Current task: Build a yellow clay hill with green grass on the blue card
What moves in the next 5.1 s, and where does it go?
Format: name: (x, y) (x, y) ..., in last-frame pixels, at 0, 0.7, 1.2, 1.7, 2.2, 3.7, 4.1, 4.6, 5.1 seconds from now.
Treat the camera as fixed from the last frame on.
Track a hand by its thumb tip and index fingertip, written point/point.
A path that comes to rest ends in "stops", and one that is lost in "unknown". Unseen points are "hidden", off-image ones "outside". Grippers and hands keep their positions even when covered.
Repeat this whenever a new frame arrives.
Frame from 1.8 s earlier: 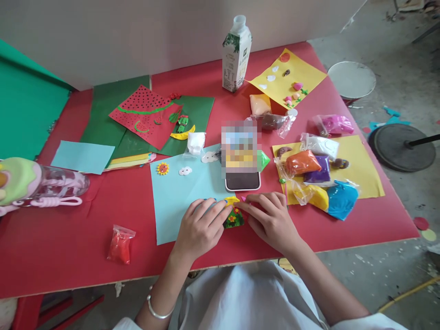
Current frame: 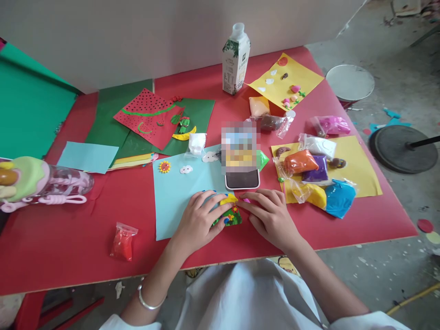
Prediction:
yellow clay piece: (230, 199) (228, 199) (230, 199) (232, 197) (231, 203) (229, 202) (223, 204) stops
left hand: (223, 215)/(233, 205) (223, 212)/(236, 203) (223, 213)/(234, 204) (225, 215)/(235, 200) (228, 219)/(232, 198) (228, 233)/(228, 198) (222, 236)/(222, 201) stops
right hand: (250, 208)/(234, 202) (250, 208)/(235, 201) (250, 209)/(237, 208) (249, 208)/(236, 200) (244, 210)/(234, 195) (248, 214)/(233, 193) (244, 212)/(229, 192) (243, 213)/(229, 200) (244, 216)/(230, 206)

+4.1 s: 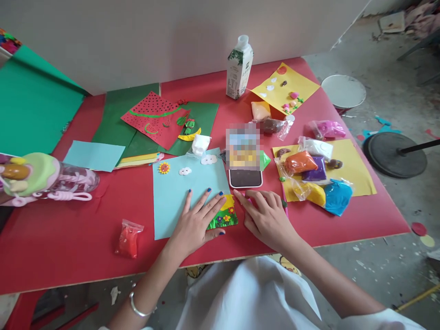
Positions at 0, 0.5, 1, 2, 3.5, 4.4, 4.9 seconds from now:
blue card with clay sun and clouds: (192, 190) (192, 190) (192, 190) (190, 195) (199, 203) stops
yellow clay piece: (228, 202) (228, 203) (228, 203) hidden (234, 209) stops
pink plastic clay knife: (250, 202) (249, 202) (249, 204) (252, 202) (253, 212) (250, 215) (251, 218)
left hand: (227, 233)/(227, 199) (227, 231)/(229, 200) (226, 231)/(227, 199) (209, 212)/(217, 195) (231, 234)/(242, 215) stops
right hand: (248, 210)/(233, 190) (247, 210)/(233, 197) (248, 213)/(235, 204) (265, 207)/(258, 208) (254, 212)/(244, 203) (252, 214)/(241, 207) (256, 219)/(243, 213)

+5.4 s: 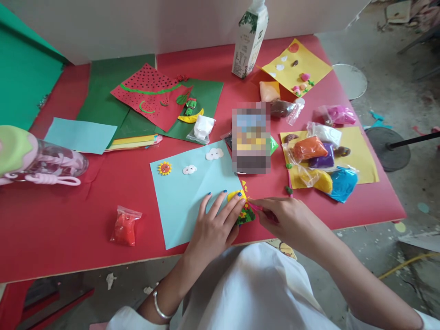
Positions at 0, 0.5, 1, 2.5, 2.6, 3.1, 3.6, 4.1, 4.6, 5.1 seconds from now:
yellow clay piece: (236, 196) (234, 199) (232, 201) (234, 202) (233, 202) (230, 202) stops
pink plastic clay knife: (261, 211) (262, 211) (263, 200) (282, 189) stops
left hand: (235, 220)/(245, 200) (225, 221)/(240, 204) (225, 223)/(238, 207) (233, 228)/(237, 205) (233, 230)/(237, 206) (226, 230)/(231, 207) (219, 230)/(227, 209) (222, 234)/(226, 210) (233, 230)/(234, 206) (223, 229)/(227, 210)
right hand: (265, 212)/(249, 209) (265, 212)/(248, 206) (261, 197)/(248, 189) (251, 197)/(242, 196) (246, 200)/(237, 199) (245, 207)/(226, 199) (254, 206)/(235, 195) (247, 208)/(229, 200) (254, 207)/(233, 197) (251, 206)/(232, 196)

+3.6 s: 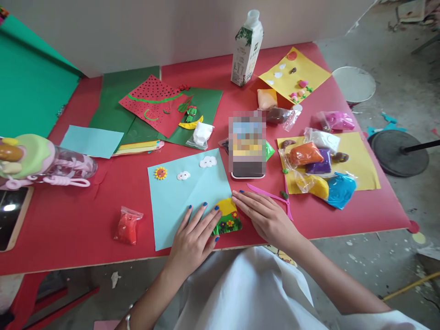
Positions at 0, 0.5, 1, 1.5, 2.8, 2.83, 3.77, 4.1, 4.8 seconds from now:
left hand: (214, 232)/(223, 213) (218, 237)/(222, 214) (228, 233)/(229, 209) (218, 232)/(223, 214) (231, 234)/(233, 206) (231, 234)/(232, 206) (222, 237)/(225, 208) (218, 239)/(220, 210) (229, 224)/(229, 200)
right hand: (249, 211)/(230, 199) (242, 212)/(225, 204) (249, 211)/(229, 201) (246, 210)/(229, 200) (248, 213)/(228, 197) (248, 213)/(228, 197) (235, 208)/(223, 194) (236, 208)/(223, 194) (237, 200)/(223, 193)

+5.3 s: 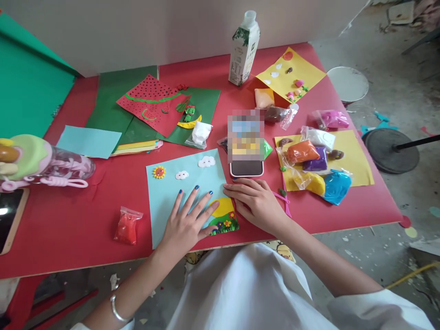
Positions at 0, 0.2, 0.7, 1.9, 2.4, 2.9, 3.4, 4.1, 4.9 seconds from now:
left hand: (216, 222)/(218, 203) (209, 223)/(213, 206) (229, 242)/(233, 212) (208, 235)/(217, 215) (210, 231)/(218, 210) (212, 234)/(218, 212) (208, 235)/(214, 214) (201, 238)/(210, 220) (212, 240)/(214, 210)

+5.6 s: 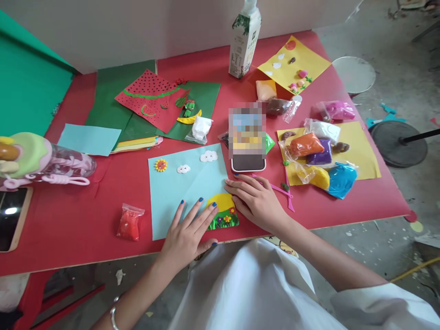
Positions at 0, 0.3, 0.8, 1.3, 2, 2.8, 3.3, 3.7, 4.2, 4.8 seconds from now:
left hand: (218, 238)/(220, 209) (212, 238)/(217, 213) (208, 233)/(208, 205) (225, 233)/(216, 200) (231, 242)/(224, 203) (214, 225)/(220, 204) (237, 230)/(235, 200) (235, 224)/(230, 198) (216, 224)/(216, 200) (240, 221)/(236, 196)
right hand: (234, 196)/(224, 187) (234, 196)/(225, 188) (234, 196)/(225, 188) (234, 195)/(225, 188) (238, 194)/(226, 188) (240, 195)/(225, 187) (240, 195)/(226, 188) (240, 195)/(225, 187) (240, 195)/(225, 188) (252, 189)/(240, 175)

